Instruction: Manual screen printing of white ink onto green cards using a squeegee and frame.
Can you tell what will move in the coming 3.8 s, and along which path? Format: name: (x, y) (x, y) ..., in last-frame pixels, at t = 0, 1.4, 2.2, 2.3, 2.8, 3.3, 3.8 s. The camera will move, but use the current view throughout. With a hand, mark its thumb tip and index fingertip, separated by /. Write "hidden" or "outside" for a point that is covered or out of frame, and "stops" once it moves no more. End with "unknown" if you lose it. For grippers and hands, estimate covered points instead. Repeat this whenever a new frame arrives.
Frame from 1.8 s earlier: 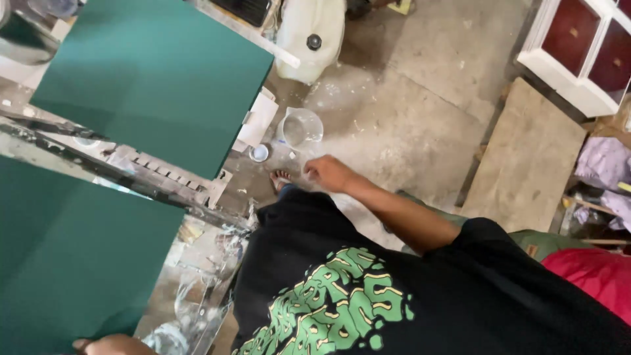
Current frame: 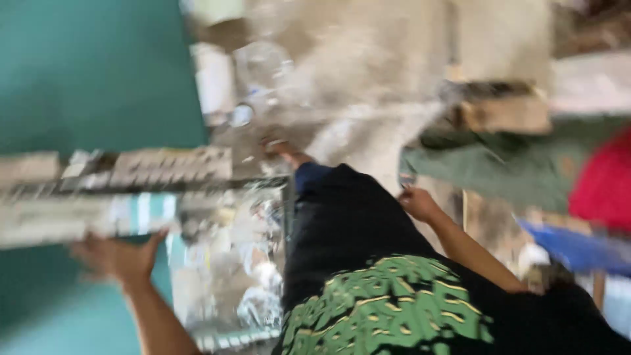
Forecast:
wooden screen printing frame: hidden hidden outside outside outside outside (81, 326)
ink-covered squeegee: hidden hidden outside outside outside (134, 280) (153, 278)
green card: (69, 301) (128, 271) hidden hidden hidden hidden hidden
right hand: (399, 202)/(400, 198) outside outside outside outside (140, 282)/(126, 285) (172, 288)/(146, 286)

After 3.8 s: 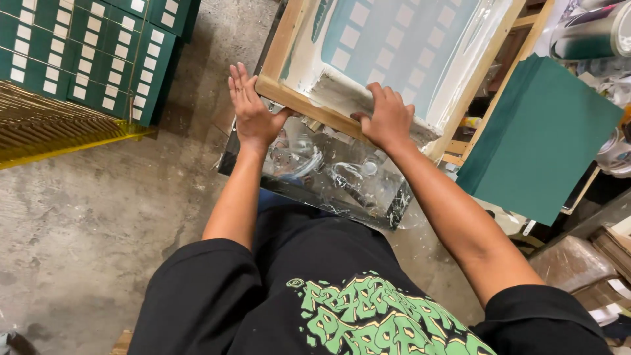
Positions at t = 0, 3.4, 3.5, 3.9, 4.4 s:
wooden screen printing frame: (394, 44) hidden hidden outside (411, 3)
green card: (547, 140) hidden hidden (493, 60) (422, 50)
right hand: (357, 114)/(368, 90) (368, 258)/(363, 260) (362, 254)/(366, 252) (376, 271)/(373, 276) (405, 279)/(405, 277)

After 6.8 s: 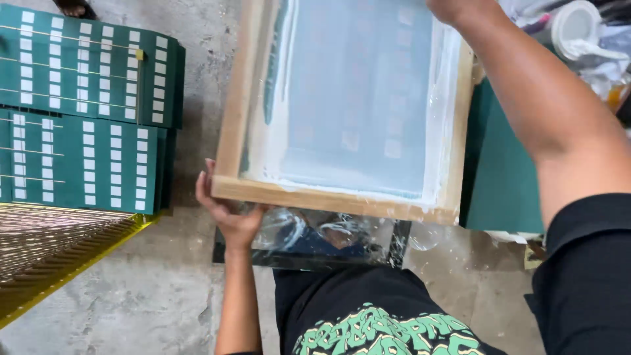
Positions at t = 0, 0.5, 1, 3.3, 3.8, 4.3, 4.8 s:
wooden screen printing frame: (350, 89) (334, 58) (340, 86) (362, 88) (467, 114) hidden hidden
green card: (513, 173) (513, 173) (513, 173) (513, 173) (513, 173) (470, 143) (333, 137)
left hand: (273, 200)/(205, 177) (267, 185)/(227, 162) (266, 185)/(229, 167) (260, 224)/(195, 202) (313, 145)/(274, 140) (405, 157)/(397, 156) (264, 144)/(262, 133)

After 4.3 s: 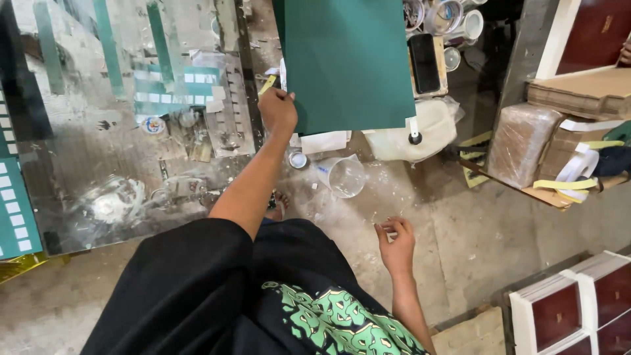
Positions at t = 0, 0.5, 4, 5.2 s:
wooden screen printing frame: hidden hidden outside (138, 14)
green card: (347, 57) (175, 82) hidden hidden
left hand: (292, 94)/(283, 96) (123, 118)/(114, 106) (144, 140)/(100, 122) (151, 145)/(100, 133)
right hand: (378, 226)/(383, 226) (366, 220)/(369, 218) unknown

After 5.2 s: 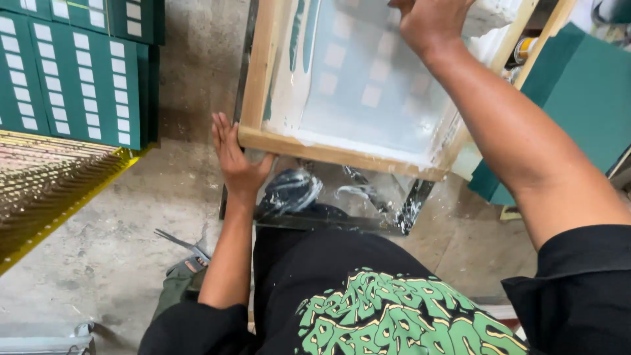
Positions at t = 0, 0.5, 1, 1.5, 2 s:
wooden screen printing frame: (373, 59) (374, 5) (361, 24) hidden hidden
green card: (582, 108) (582, 108) (582, 108) (582, 108) (511, 178)
left hand: (273, 143)/(233, 121) (264, 143)/(227, 123) (258, 161)/(192, 135) (329, 94)/(297, 64) (447, 143)/(437, 144)

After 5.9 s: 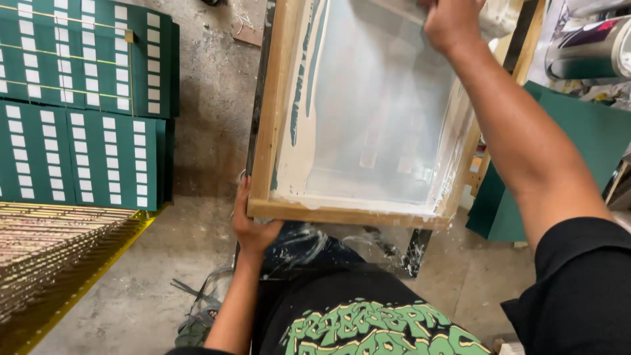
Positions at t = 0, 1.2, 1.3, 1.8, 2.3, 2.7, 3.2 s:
wooden screen printing frame: (373, 94) (386, 171) (382, 155) (392, 89) (389, 94) (403, 198) hidden
ink-covered squeegee: hidden (402, 173) (424, 133) outside outside hidden hidden
left hand: (280, 206)/(254, 183) (294, 211)/(256, 197) (288, 211)/(254, 196) (274, 215)/(242, 200) (278, 213)/(240, 198) (283, 264)/(187, 229) (457, 181)/(432, 180)

